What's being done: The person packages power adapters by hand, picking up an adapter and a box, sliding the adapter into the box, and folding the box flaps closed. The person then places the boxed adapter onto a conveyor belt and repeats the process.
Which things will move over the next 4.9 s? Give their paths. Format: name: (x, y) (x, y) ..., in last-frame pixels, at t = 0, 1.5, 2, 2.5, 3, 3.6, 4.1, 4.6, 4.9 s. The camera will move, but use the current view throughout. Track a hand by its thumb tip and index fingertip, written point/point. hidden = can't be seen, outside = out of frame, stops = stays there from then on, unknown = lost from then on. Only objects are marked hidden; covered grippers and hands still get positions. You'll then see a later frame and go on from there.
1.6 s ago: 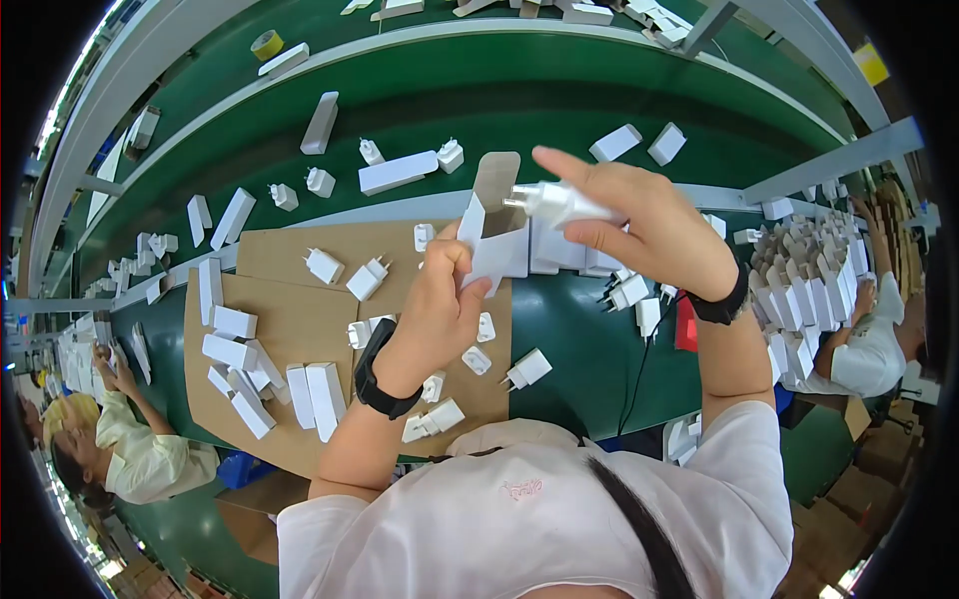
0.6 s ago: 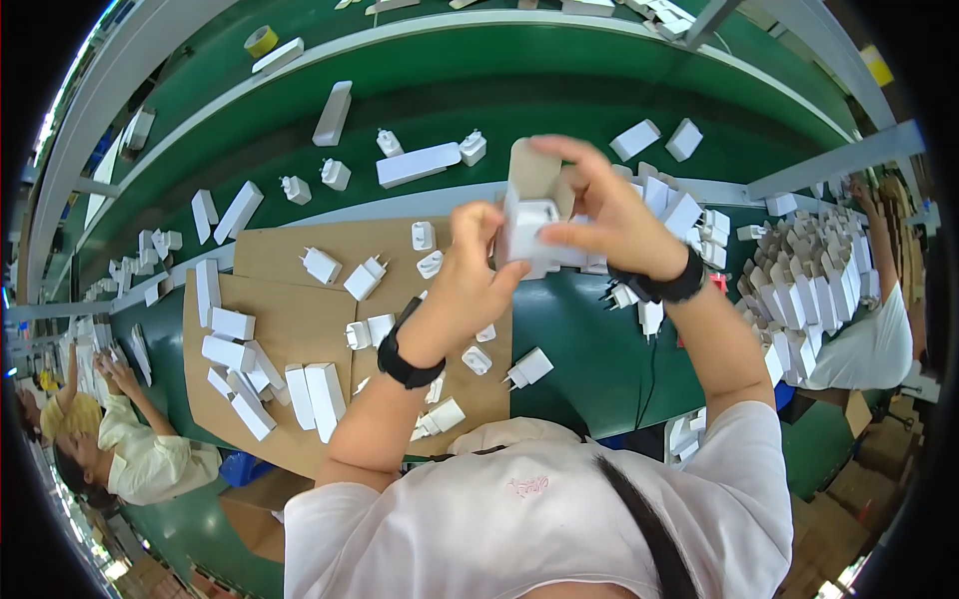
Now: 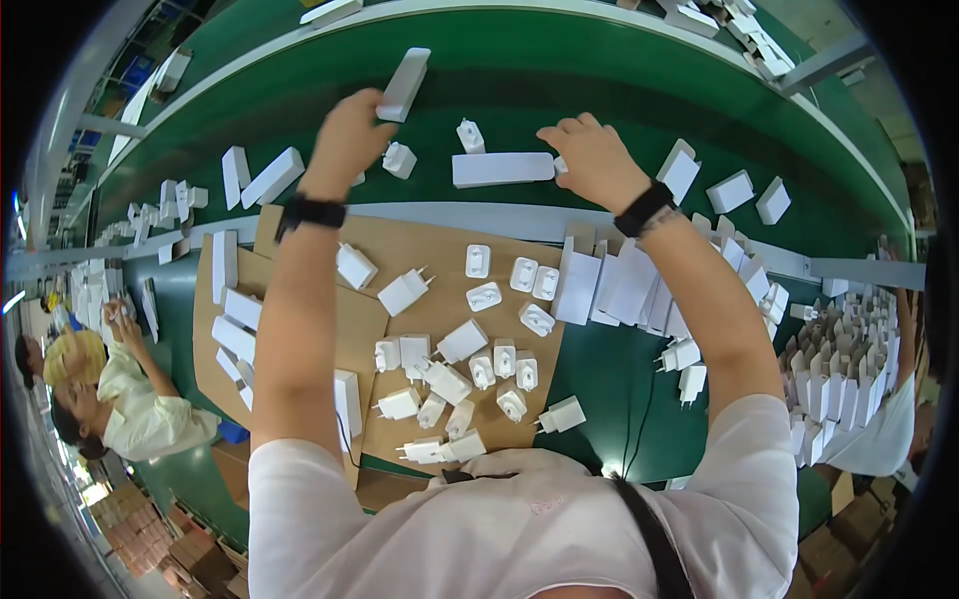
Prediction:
white cardboard box: (502, 169) (554, 337) (565, 276) (744, 176) stops
white power adapter: (560, 165) (644, 597) (590, 396) hidden hidden hidden hidden hidden hidden
white cardboard box: (403, 84) (403, 84) (403, 84) (403, 84) (485, 53) (574, 176) (605, 430) (641, 205) (659, 157)
white power adapter: (470, 136) (470, 136) (470, 136) (470, 136) (553, 115) (889, 479) outside hidden hidden
white cardboard box: (273, 177) (273, 177) (273, 177) (273, 177) (273, 177) (273, 177) (273, 177) (273, 177) (393, 145)
left hand: (393, 138)/(389, 114) (588, 450)/(573, 391) (563, 358)/(546, 294) (300, 229)/(292, 207) (503, 93)/(484, 70) (530, 158)/(556, 153) (583, 410)/(578, 351) (488, 229)/(478, 171) (392, 157)/(390, 121)
right hand: (573, 173)/(554, 134) (624, 473)/(649, 453) (590, 358)/(609, 254) (625, 107)/(630, 70) (570, 149)/(566, 122) (674, 268)/(704, 184) (658, 433)/(679, 404) (656, 210)/(674, 135) (657, 144)/(672, 108)

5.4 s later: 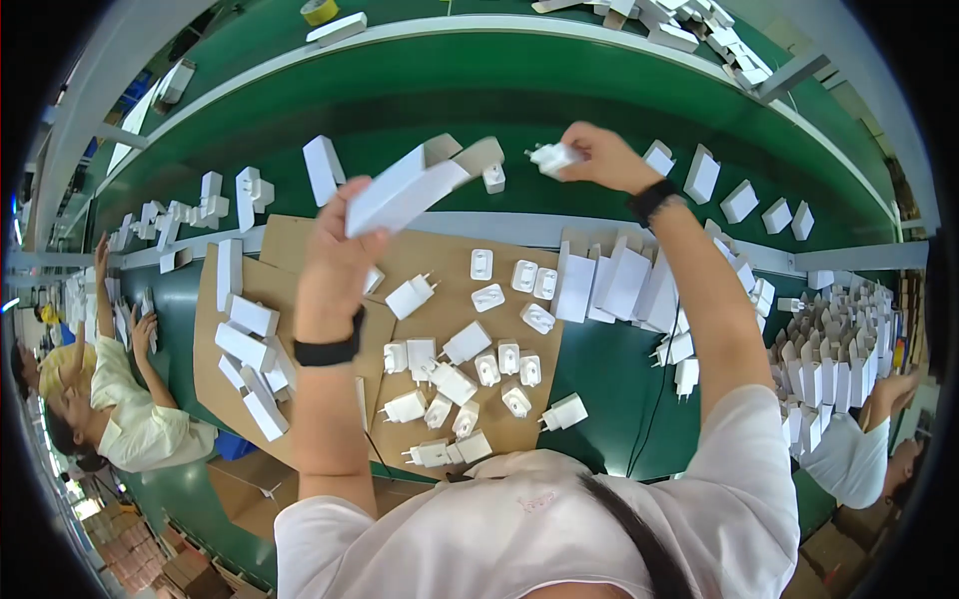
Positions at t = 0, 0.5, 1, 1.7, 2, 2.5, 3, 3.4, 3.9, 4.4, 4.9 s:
white cardboard box: (412, 187) (503, 306) (530, 257) (677, 174) stops
white power adapter: (556, 157) (631, 355) hidden hidden hidden hidden hidden hidden hidden hidden hidden
white cardboard box: (322, 169) (322, 169) (322, 169) (356, 164) (342, 144) (539, 377) (601, 462) (592, 407) (667, 179) stops
white power adapter: (493, 177) (493, 177) (493, 177) (493, 177) (528, 153) hidden hidden hidden hidden hidden hidden
left hand: (388, 232)/(364, 181) (473, 346)/(451, 330) (532, 332)/(470, 319) (327, 170)/(353, 143) (356, 158)/(359, 137) (547, 434)/(523, 362) (595, 500)/(598, 460) (567, 467)/(554, 413) (358, 392)/(350, 377) outside (427, 451)/(429, 432)
right hand: (563, 177)/(558, 152) (619, 342)/(638, 307) (595, 323)/(622, 235) (593, 159)/(587, 108) (546, 186)/(542, 144) (716, 473)/(733, 413) (649, 535)/(676, 531) (619, 441)/(660, 350) (662, 151)/(683, 126) (781, 426)/(801, 387) (686, 399)/(696, 345)

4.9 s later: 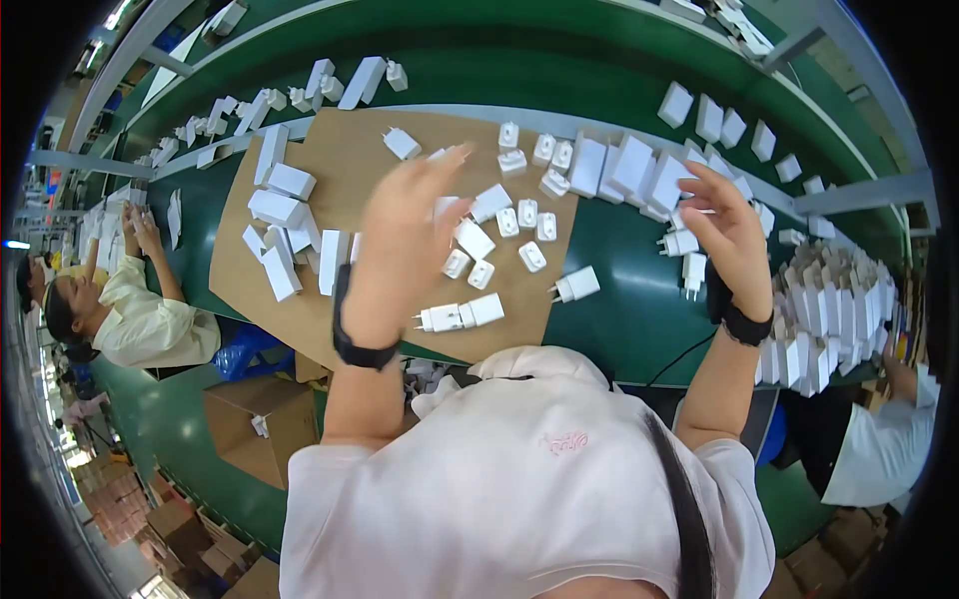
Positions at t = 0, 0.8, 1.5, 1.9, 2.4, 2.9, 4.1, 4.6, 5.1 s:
white cardboard box: (364, 82) (381, 71) (462, 242) (490, 302) (514, 269) (507, 312) (541, 225) (626, 81) (650, 95)
white power adapter: (396, 75) (412, 72) (480, 182) (575, 369) (577, 339) (567, 318) (545, 237) hidden hidden
white cardboard box: hidden hidden hidden hidden hidden hidden (399, 63) (399, 63) (423, 58)
left hand: (450, 210)/(460, 163) (374, 91)/(366, 76) (399, 234)/(396, 209) (427, 298)/(430, 264) (561, 294)/(528, 250) (538, 339)/(506, 296) (557, 266)/(536, 231) (375, 184)/(362, 163) (416, 42)/(403, 34)
right hand: (687, 210)/(688, 160) (414, 90)/(415, 62) (521, 409)/(541, 376) (575, 432)/(578, 369) (615, 328)/(575, 274) (614, 295)/(618, 245) (581, 237)/(595, 210) (628, 66)/(635, 58) (431, 90)/(428, 66)

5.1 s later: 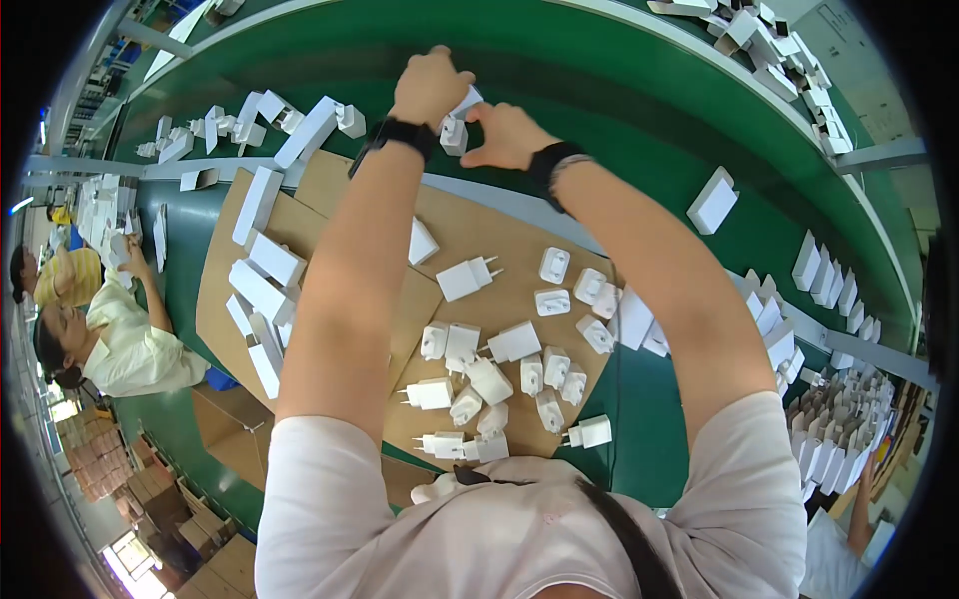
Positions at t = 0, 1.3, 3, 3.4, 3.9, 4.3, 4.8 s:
white cardboard box: (468, 102) (586, 432) (721, 201) stops
white power adapter: (454, 135) outside hidden hidden hidden hidden hidden
white cardboard box: (367, 383) (367, 383) (367, 383) (385, 369) (453, 449) (581, 522) (579, 554)
white power adapter: (406, 190) (406, 190) (406, 190) (481, 167) outside hidden hidden
left hand: (461, 79)/(445, 60) (564, 523)/(557, 519) (368, 374)/(334, 337) (396, 376)/(378, 353) (408, 488)/(412, 406) (547, 515)/(541, 539) outside/(596, 537)
right hand: (472, 155)/(473, 115) (694, 567)/(699, 498) (614, 154)/(616, 100) (512, 164)/(523, 129) (650, 555)/(701, 505) (697, 577)/(710, 536) (710, 590)/(715, 563)

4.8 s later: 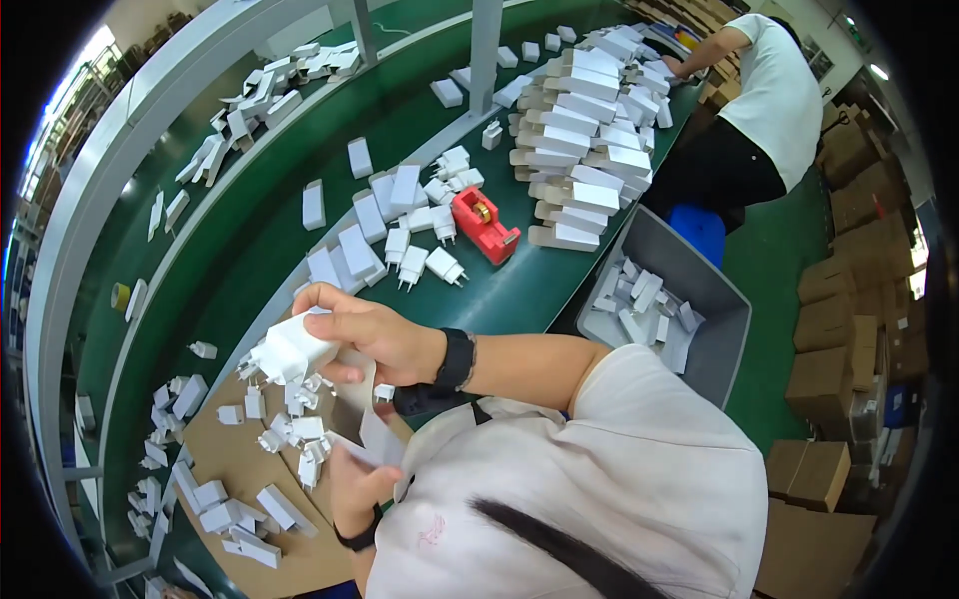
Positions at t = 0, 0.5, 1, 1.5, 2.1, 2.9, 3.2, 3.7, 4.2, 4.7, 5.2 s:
white cardboard box: (367, 431) (337, 398) (322, 391) (286, 301) (308, 204) stops
white power adapter: (294, 347) (215, 473) (203, 438) hidden hidden hidden hidden hidden hidden hidden hidden
white cardboard box: (283, 509) (283, 509) (283, 509) (283, 509) (278, 498) (271, 411) (303, 404) (310, 416) (319, 396) (289, 228) (314, 216)
white power adapter: (202, 350) (202, 350) (202, 350) (202, 350) (202, 350) (226, 358) (286, 377) (284, 394) (307, 401) hidden hidden
white cardboard box: (189, 397) (189, 397) (189, 397) (189, 397) (189, 397) (189, 397) (189, 397) (189, 397) (189, 397) (189, 397) (220, 332)
left hand: (404, 471)/(376, 412) (355, 428)/(320, 418) (334, 412)/(306, 412) (297, 411)/(263, 409) (282, 497)/(259, 500) (255, 445)/(252, 427) (276, 431)/(309, 399) (326, 450)/(297, 439) (315, 446)/(296, 420) (234, 459)/(224, 465) (204, 412)/(188, 414)
right hand: (311, 323)/(298, 315) (332, 372)/(316, 333) (314, 394)/(287, 373) (250, 307)/(239, 274) (232, 309)/(212, 291) (215, 363)/(219, 326) (285, 397)/(276, 352) (297, 404)/(273, 360) (297, 390)/(269, 362) (265, 223)/(268, 198) (253, 319)/(241, 302)

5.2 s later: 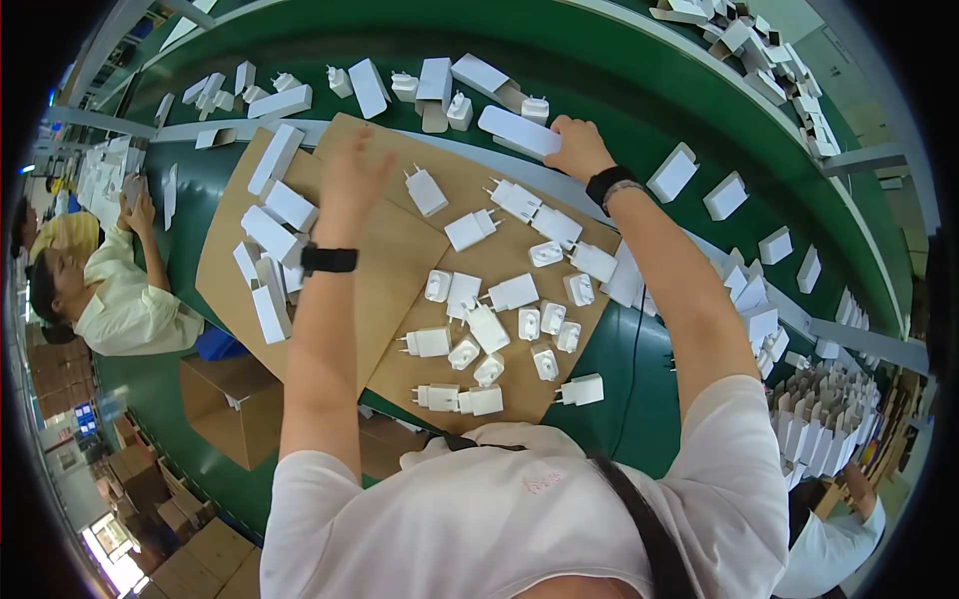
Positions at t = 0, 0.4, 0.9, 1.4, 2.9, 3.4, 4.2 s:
white cardboard box: (518, 132) (494, 176) (459, 239) (550, 350) hidden (720, 194) (720, 194)
white power adapter: (535, 109) (535, 109) (596, 162) (600, 410) hidden hidden hidden
white cardboard box: (485, 78) (485, 78) (485, 78) (485, 78) (584, 108) (661, 271) (663, 159)
white power adapter: (460, 112) (460, 112) (460, 112) (460, 112) (694, 121) (829, 402) hidden
white cardboard box: (435, 88) (435, 88) (435, 88) (435, 88) (435, 88) (435, 88) (539, 118)
left hand: (391, 157)/(368, 132) (516, 200)/(500, 179) (476, 277)/(420, 230) (567, 382)/(529, 329) (549, 98)/(573, 79) (649, 305)/(655, 234) (519, 100)/(553, 95)
right hand: (549, 161)/(556, 129) (538, 178)/(536, 180) (607, 168)/(601, 143) (597, 413)/(629, 377) (667, 188)/(689, 156) (705, 310)/(748, 289) (678, 146)/(699, 118)

